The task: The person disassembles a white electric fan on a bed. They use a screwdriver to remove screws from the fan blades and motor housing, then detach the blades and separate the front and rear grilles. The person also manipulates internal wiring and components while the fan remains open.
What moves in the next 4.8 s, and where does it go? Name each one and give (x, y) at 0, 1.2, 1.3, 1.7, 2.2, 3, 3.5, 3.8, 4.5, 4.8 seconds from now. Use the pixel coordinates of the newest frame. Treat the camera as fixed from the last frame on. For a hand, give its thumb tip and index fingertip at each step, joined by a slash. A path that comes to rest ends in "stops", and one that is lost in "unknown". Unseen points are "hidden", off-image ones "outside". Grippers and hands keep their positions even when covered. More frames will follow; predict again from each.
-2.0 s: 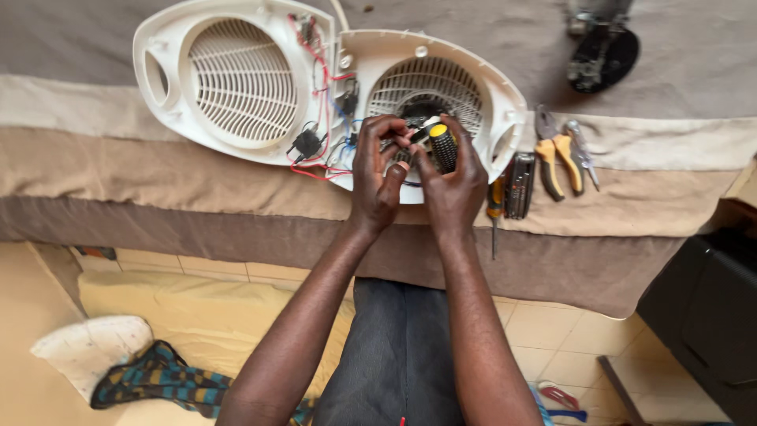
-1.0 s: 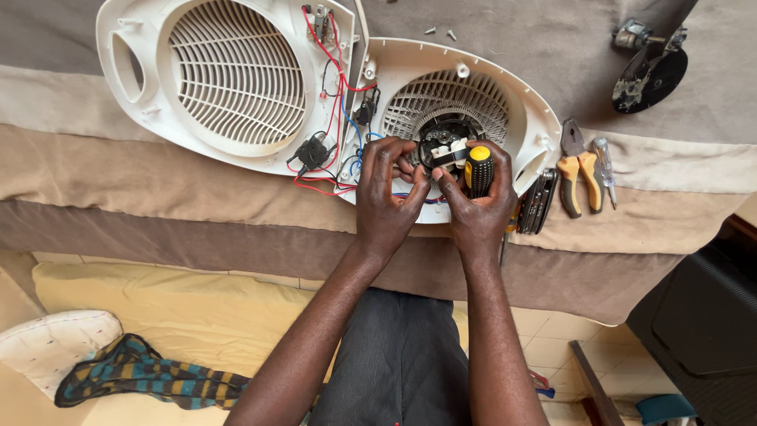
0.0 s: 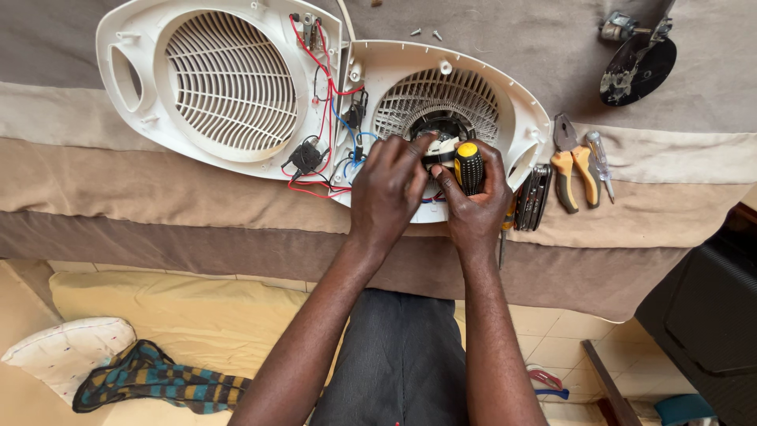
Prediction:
white rear fan housing with grille: (442, 123) (411, 195) (411, 184) (442, 144) (456, 137) (450, 128) (453, 132) (448, 141) (403, 188) (318, 186)
yellow and black screwdriver with red shaft: (468, 168) (507, 268) (513, 256) (553, 221) (559, 194) (553, 175) (561, 182) (557, 190) (424, 256) (228, 277)
black fan motor with copper coils: (441, 142) (387, 193) (389, 184) (427, 156) (450, 149) (450, 141) (441, 146) (429, 155) hidden hidden
left hand: (419, 167)/(430, 131) (375, 204)/(371, 166) (378, 193)/(368, 162) (413, 157)/(405, 139) (439, 145)/(432, 135) (442, 166)/(453, 122) (435, 168)/(443, 123) (419, 181)/(423, 141) unknown
right hand: (434, 169)/(462, 145) (471, 254)/(481, 245) (476, 246)/(490, 232) (540, 191)/(542, 181) (548, 169)/(553, 161) (539, 153)/(543, 150) (546, 160)/(552, 156) (535, 173)/(544, 165) (392, 282)/(402, 224) (193, 297)/(203, 239)

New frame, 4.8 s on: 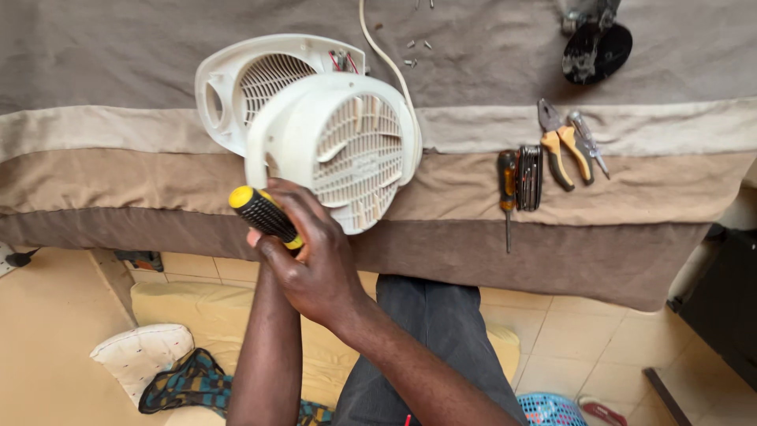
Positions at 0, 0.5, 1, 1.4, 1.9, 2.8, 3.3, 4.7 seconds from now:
yellow and black screwdriver with red shaft: (272, 222) (488, 227) (479, 228) (473, 226) (463, 229) (477, 219) stops
right hand: (247, 234)/(255, 193) (477, 234)/(504, 212) (469, 239)/(505, 226) (465, 231)/(499, 221) (459, 237)/(472, 220) (477, 234)/(490, 210) (470, 230)/(486, 208) (471, 217)/(492, 200)

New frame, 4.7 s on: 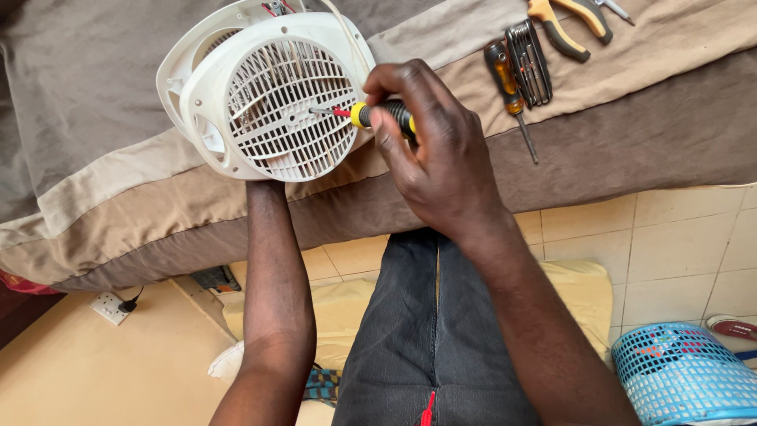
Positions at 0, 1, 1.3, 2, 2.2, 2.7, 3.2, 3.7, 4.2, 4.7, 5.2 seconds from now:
white rear fan housing with grille: hidden (282, 85) (293, 84) (281, 90) (273, 92) (281, 99) (287, 98) (288, 101) (289, 136) (290, 129) (291, 131)
yellow and black screwdriver with red shaft: (371, 116) (346, 104) (361, 94) (367, 104) (361, 109) (365, 114) (359, 106) (320, 160) (297, 246) (305, 235) (303, 236)
right hand: (368, 123)/(373, 94) (334, 106)/(344, 82) (352, 92)/(371, 61) (369, 109)/(375, 91) (358, 116)/(367, 97) (360, 129)/(369, 100) (366, 121)/(370, 71) (330, 172)/(330, 149) (311, 250)/(302, 251) (310, 237)/(300, 232) (305, 240)/(304, 238)

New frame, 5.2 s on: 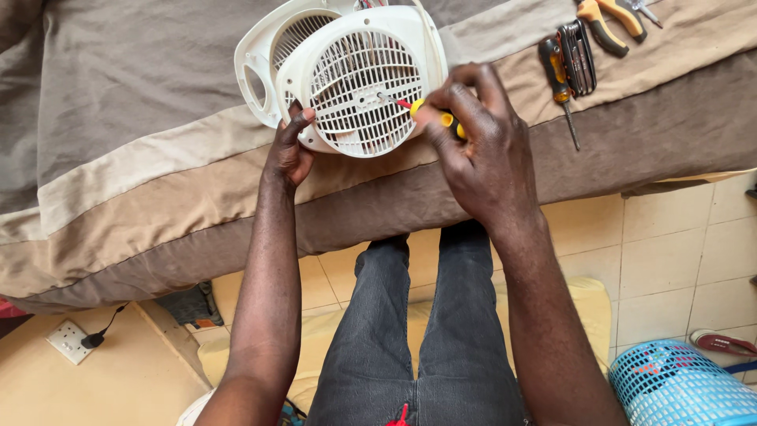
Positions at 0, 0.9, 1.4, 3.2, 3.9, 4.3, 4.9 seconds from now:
white rear fan housing with grille: (361, 83) (359, 79) (361, 77) (385, 106) stops
yellow and black screwdriver with red shaft: (428, 114) (436, 101) (430, 100) hidden hidden (351, 97) hidden
left hand: (310, 114)/(311, 88) (309, 109)/(311, 86) (309, 109)/(311, 84) (398, 79)/(374, 55) (396, 83)/(372, 61) stops
right hand: (426, 121)/(431, 113) (431, 104)/(437, 71) (415, 102)/(438, 75) (376, 88)/(377, 75) unknown

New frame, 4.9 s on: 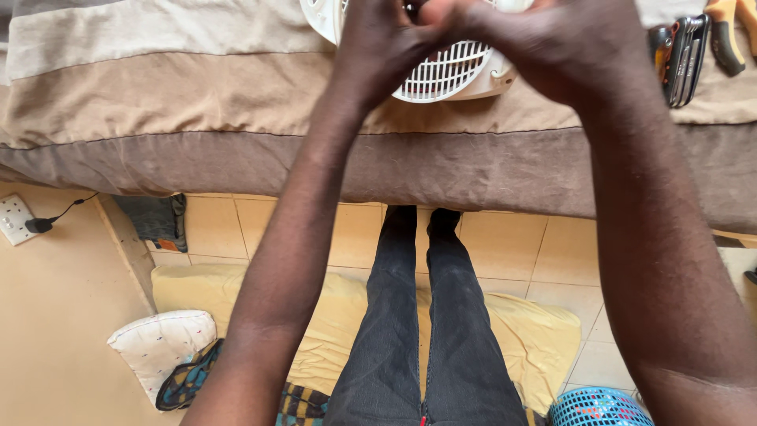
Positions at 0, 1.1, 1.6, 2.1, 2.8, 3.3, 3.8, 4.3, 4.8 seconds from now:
white rear fan housing with grille: (440, 50) (432, 52) (433, 53) (434, 40) (459, 24) (552, 19) (623, 3) (654, 7) hidden
yellow and black screwdriver with red shaft: hidden hidden hidden (501, 9) (649, 78) (626, 108) stops
black fan motor with copper coils: hidden hidden hidden hidden hidden hidden (596, 18) (629, 19) (627, 5)
left hand: (468, 27)/outside (441, 31)/(426, 9) (448, 32)/(432, 9) (444, 42)/(424, 11) (383, 14)/(369, 19) (529, 18)/outside outside (708, 14)/outside (622, 35)/outside

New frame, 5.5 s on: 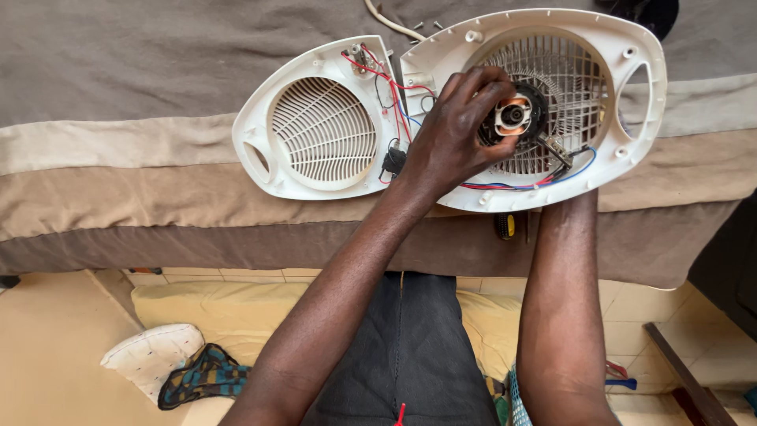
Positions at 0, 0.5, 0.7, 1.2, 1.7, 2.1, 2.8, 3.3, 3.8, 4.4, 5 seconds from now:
black fan motor with copper coils: (515, 115) (508, 117) (510, 110) (517, 106) (524, 111) (525, 114) (522, 107) (509, 84) (516, 85) stops
left hand: (509, 138)/(507, 91) (500, 140)/(495, 99) (501, 135)/(505, 85) (516, 135)/(530, 87) (513, 133)/(542, 98) (514, 144)/(544, 105) (520, 128)/(534, 94) (506, 110)/(519, 75) (513, 109)/(535, 65) (509, 107)/(531, 60) (513, 115)/(533, 55)

